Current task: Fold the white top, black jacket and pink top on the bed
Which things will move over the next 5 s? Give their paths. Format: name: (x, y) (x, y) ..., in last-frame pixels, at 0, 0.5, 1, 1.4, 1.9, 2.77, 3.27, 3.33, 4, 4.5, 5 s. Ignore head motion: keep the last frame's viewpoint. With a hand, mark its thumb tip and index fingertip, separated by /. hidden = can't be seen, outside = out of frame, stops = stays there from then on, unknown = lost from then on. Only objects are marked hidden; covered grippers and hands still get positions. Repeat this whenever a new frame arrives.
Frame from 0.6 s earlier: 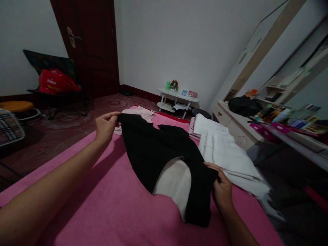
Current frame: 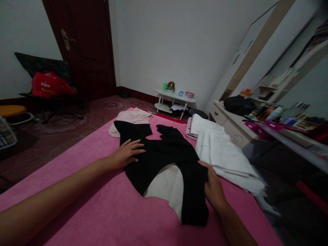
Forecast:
black jacket: (167, 156) (166, 156) (165, 156) (169, 156) (150, 159) (162, 174) (169, 135) (167, 133) (167, 137) (166, 135) (156, 171)
left hand: (136, 158)/(147, 152) (126, 165)/(140, 155) (134, 170)/(137, 166) (126, 154)/(125, 153) (93, 137)/(91, 134) (95, 154)/(94, 151) (123, 86)/(123, 81) (128, 88)/(128, 82) (155, 157)/(153, 154) (130, 125)/(134, 130) (110, 168)/(114, 163)
right hand: (202, 175)/(198, 162) (200, 176)/(198, 162) (197, 176)/(198, 161) (199, 178)/(196, 165) (183, 182)/(178, 173) (211, 170)/(209, 171) unknown

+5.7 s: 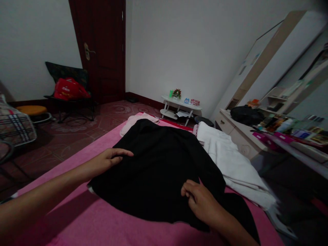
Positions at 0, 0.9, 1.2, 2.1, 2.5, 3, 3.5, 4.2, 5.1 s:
black jacket: (161, 171) (162, 186) (155, 186) (158, 181) (159, 179) (161, 178) (161, 179) (164, 174) (162, 178)
left hand: (125, 160)/(132, 156) (116, 165)/(125, 167) (122, 161)/(125, 162) unknown
right hand: (196, 204)/(182, 198) (204, 203)/(206, 207) (184, 189)/(182, 187) (182, 157)/(181, 154) (186, 144)/(185, 142) (194, 140)/(197, 141) (204, 142)/(206, 142) (196, 141)/(198, 140) (194, 157)/(195, 153)

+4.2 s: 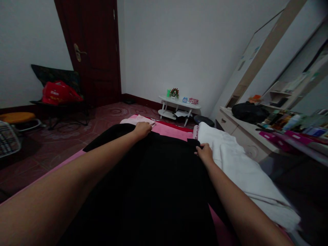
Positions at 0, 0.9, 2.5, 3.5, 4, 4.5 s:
black jacket: (161, 188) (158, 196) (159, 190) (155, 198) (154, 200) (161, 193)
left hand: (151, 130)/(150, 130) (149, 157)/(147, 153) (156, 128)/(159, 120) (111, 181)/(115, 173) (87, 194)/(91, 194) (152, 153)/(155, 146)
right hand: (197, 146)/(200, 144) (197, 167)/(197, 161) unknown

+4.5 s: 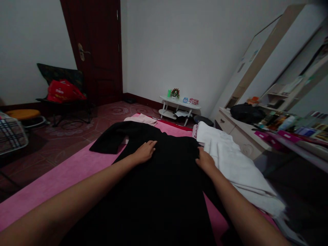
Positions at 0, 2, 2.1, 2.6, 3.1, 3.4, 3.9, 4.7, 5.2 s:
black jacket: (161, 184) (147, 184) (148, 185) (163, 195) (158, 183) (157, 195) (153, 194) (173, 184) (172, 181)
left hand: (154, 149)/(157, 142) (105, 125)/(100, 127) (116, 102)/(110, 104) (150, 182)/(157, 181) unknown
right hand: (198, 159)/(198, 148) (163, 157)/(164, 150) (164, 156)/(164, 150) (198, 152)/(192, 149) (140, 220)/(138, 215) (144, 166)/(142, 164) (156, 150)/(151, 145) (182, 151)/(177, 151) (176, 141)/(178, 139)

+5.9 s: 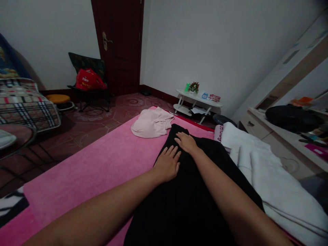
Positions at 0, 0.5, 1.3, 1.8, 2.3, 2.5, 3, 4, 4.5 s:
black jacket: (184, 188) (186, 207) (202, 234) outside (209, 241) (205, 222) outside outside (186, 232)
left hand: (181, 164)/(182, 152) (180, 164)/(181, 152) (177, 184)/(177, 166) (176, 182)/(177, 165) (177, 183)/(177, 166) (176, 185)/(177, 168) outside unknown
right hand: (178, 138)/(177, 133) (182, 151)/(178, 149) outside unknown

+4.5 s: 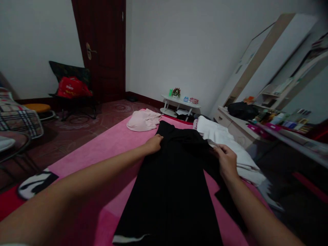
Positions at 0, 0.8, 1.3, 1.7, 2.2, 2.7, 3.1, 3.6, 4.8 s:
black jacket: (174, 178) (175, 163) (175, 167) (176, 165) (174, 166) (175, 158) (175, 164) (175, 155) (173, 167)
left hand: (159, 143)/(165, 140) (169, 136)/(172, 133) (170, 137)/(172, 134) (171, 139)/(172, 134) (170, 129)/(170, 132) (162, 123)/(160, 122) (166, 131)/(162, 122) (165, 128)/(168, 126) (166, 137)/(166, 133)
right hand: (214, 147)/(214, 145) (247, 129)/(244, 126) (221, 142)/(221, 147) (198, 152)/(198, 151) (218, 139)/(221, 138) (170, 186)/(165, 171) (163, 203)/(152, 188) (176, 165)/(171, 169) (191, 165)/(186, 165)

